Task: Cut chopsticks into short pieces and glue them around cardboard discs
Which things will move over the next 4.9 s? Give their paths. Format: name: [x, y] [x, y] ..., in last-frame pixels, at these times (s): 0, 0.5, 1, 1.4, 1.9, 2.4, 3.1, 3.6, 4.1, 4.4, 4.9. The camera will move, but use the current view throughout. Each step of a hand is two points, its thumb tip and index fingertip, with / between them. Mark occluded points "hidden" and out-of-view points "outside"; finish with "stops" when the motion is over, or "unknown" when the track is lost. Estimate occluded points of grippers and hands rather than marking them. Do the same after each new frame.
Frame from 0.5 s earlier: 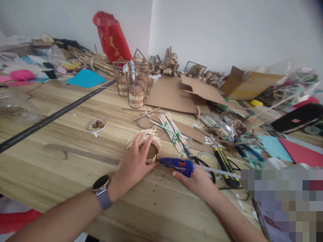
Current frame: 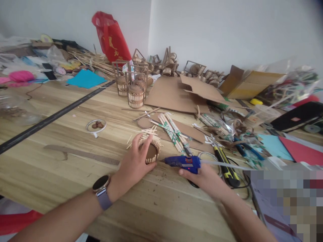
blue hot glue gun: [186, 163] [178, 170] [179, 175] stops
short chopstick piece: hidden hidden [157, 137] [162, 139] [164, 141] [162, 147] [157, 153] hidden hidden hidden hidden
right hand: [178, 170]/[174, 166] [181, 164]/[187, 172] [160, 141]/[157, 139] [166, 141]/[165, 143] [174, 149]/[170, 152] [168, 146]/[165, 148] [159, 153]/[148, 148] [159, 154]/[148, 149] [160, 155]/[148, 147] [160, 155]/[148, 147] [160, 157]/[150, 152]

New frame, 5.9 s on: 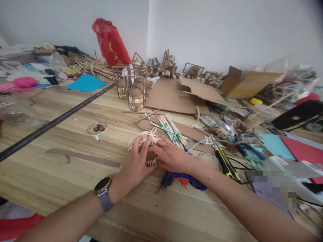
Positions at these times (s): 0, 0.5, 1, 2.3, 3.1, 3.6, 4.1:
blue hot glue gun: [180, 178] [180, 178] [180, 178] [180, 178] [178, 174] [177, 171] [174, 172]
right hand: [159, 159]/[148, 153] [159, 159]/[150, 154] [156, 158]/[146, 152] [156, 158]/[148, 154] [183, 161]/[178, 158] [171, 171]/[170, 155] [176, 168]/[171, 162]

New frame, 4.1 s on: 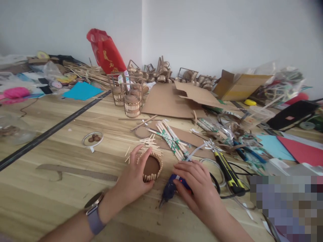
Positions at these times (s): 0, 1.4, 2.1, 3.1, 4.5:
blue hot glue gun: [175, 184] [181, 187] [181, 187] [184, 182] [201, 177]
round basket of chopstick pieces: [151, 167] [156, 154] [183, 130] stops
cardboard disc with corrugated rim: [142, 132] [142, 132] [142, 132] [142, 132] [154, 184]
left hand: [148, 177]/[151, 149] [156, 179]/[146, 148] [141, 159]/[142, 145] [137, 130]/[134, 129] [149, 167]/[153, 162]
right hand: [177, 179]/[171, 173] [165, 161]/[164, 162] [189, 133]/[187, 131] [190, 189]/[186, 189] [191, 181]/[189, 179]

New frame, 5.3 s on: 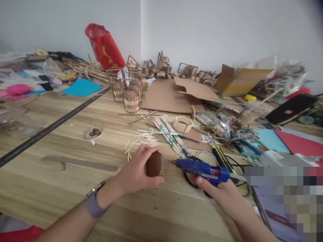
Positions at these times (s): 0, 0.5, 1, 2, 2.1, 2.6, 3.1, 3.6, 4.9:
blue hot glue gun: [203, 171] [201, 173] [197, 175] [203, 174] [203, 175] [203, 174] [203, 173] [203, 174] [200, 175]
cardboard disc with corrugated rim: [153, 165] [154, 165] [156, 168] [158, 169] [158, 169] [158, 170] [158, 169] [159, 170] [161, 172]
left hand: [163, 179]/[161, 148] [165, 184]/[159, 147] [169, 190]/[162, 150] [168, 191]/[165, 156] [168, 192]/[165, 155] [168, 192]/[165, 155] [167, 193]/[166, 155] [167, 195]/[166, 156] [156, 186]/[166, 156]
right hand: [192, 175]/[192, 182] [188, 179]/[191, 184] [185, 178]/[187, 180] [191, 179]/[191, 182] [193, 179]/[192, 177] [193, 178]/[195, 186] [195, 178]/[195, 187] [193, 178]/[194, 185] [188, 177]/[192, 187]

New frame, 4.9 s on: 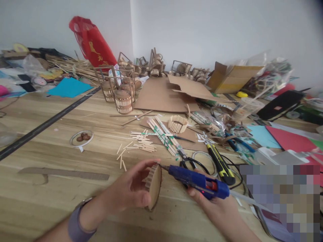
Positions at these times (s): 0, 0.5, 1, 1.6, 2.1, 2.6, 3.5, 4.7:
blue hot glue gun: [197, 182] [195, 181] [194, 174] [198, 172] [202, 184] [198, 183] [197, 183] [199, 180]
cardboard disc with corrugated rim: [153, 186] [153, 184] [150, 183] [149, 184] [153, 178] stops
left hand: [149, 201]/[160, 162] [148, 199]/[159, 161] [145, 204]/[156, 158] [146, 212]/[152, 160] [163, 200]/[157, 161] [163, 202]/[158, 161] [164, 201]/[159, 161] [164, 203]/[159, 161]
right hand: [185, 184]/[189, 193] [183, 183]/[187, 191] [184, 177]/[186, 188] [189, 175]/[188, 188] [187, 188]/[188, 192] [186, 187]/[187, 192] [185, 186]/[187, 191] [187, 183]/[189, 188]

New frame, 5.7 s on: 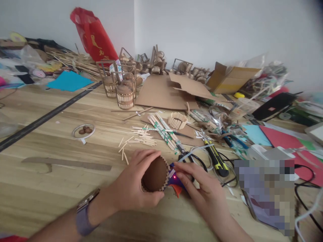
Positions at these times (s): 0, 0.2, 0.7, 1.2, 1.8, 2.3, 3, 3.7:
cardboard disc with corrugated rim: [155, 175] [158, 180] [158, 186] [158, 186] [158, 184] stops
left hand: [157, 190]/[163, 152] [157, 197]/[168, 158] [157, 202]/[170, 162] [156, 201]/[168, 164] [159, 202]/[167, 159] [170, 214]/[157, 151] [164, 203]/[161, 153] [166, 207]/[161, 153]
right hand: [180, 172]/[172, 167] [175, 174]/[170, 173] [171, 180]/[171, 182] [171, 181]/[169, 184] [171, 180]/[170, 182] [173, 180]/[166, 169] stops

